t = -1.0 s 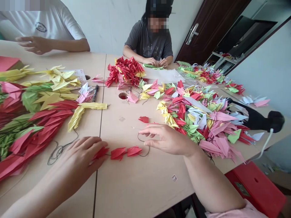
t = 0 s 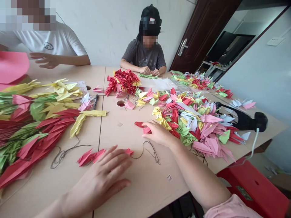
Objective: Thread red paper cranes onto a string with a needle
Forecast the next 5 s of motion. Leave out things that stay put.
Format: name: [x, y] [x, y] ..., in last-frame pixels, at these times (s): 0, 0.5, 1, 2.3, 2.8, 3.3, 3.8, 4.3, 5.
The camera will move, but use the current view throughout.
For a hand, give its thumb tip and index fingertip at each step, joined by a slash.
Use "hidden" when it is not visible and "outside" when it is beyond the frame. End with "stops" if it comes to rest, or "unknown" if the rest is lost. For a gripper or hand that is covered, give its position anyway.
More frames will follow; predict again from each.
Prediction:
string of red paper cranes: [101, 156] [101, 156] [101, 156] [118, 161] [117, 159] [118, 160] [116, 160] [116, 157] [114, 153]
red paper crane: [139, 124] [139, 127] [141, 129] [128, 139] [126, 146] [133, 134] [140, 137] [138, 133] [138, 133]
left hand: [127, 180]/[133, 162] [140, 197]/[143, 192] [140, 201]/[142, 197] [125, 158]/[128, 150] [124, 157]/[127, 147] [125, 158]/[128, 150] [124, 159]/[127, 150] [126, 157]/[126, 147] [122, 151]/[124, 147]
right hand: [144, 135]/[142, 127] [148, 132]/[140, 126] [136, 128]/[136, 123] [132, 137]/[137, 139] [129, 148]/[138, 149] [139, 134]/[142, 136] [148, 134]/[144, 131] [143, 140]/[134, 131] [135, 130]/[131, 123]

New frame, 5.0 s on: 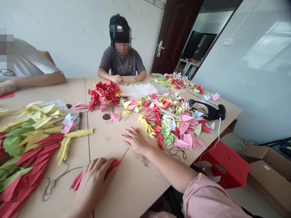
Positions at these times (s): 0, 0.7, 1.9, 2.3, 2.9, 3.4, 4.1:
string of red paper cranes: [107, 168] [104, 174] [97, 183] stops
left hand: [114, 166]/[115, 161] [107, 172]/[107, 158] outside outside outside outside outside
right hand: [123, 142]/[120, 136] [121, 154]/[118, 143] unknown

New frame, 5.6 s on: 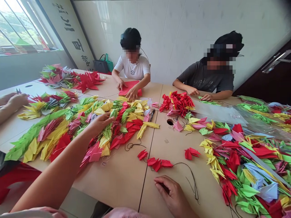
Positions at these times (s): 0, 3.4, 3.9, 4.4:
left hand: [116, 118]/[114, 116] [121, 125]/[121, 121] [123, 122]/[122, 118] [123, 123]/[123, 120]

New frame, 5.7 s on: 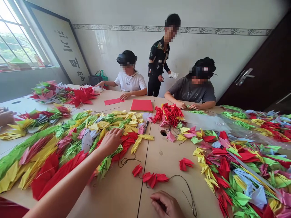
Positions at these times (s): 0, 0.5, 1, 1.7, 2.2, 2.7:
string of red paper cranes: [150, 177] [150, 177] [150, 177] [153, 176] [155, 176] [168, 172]
needle: [187, 199] [187, 199] [187, 199] hidden hidden [198, 206]
left hand: [122, 139]/[125, 132] [128, 143]/[129, 139] [123, 144]/[130, 137] [142, 179]/[148, 166] [138, 173]/[143, 168] [153, 155]/[156, 150]

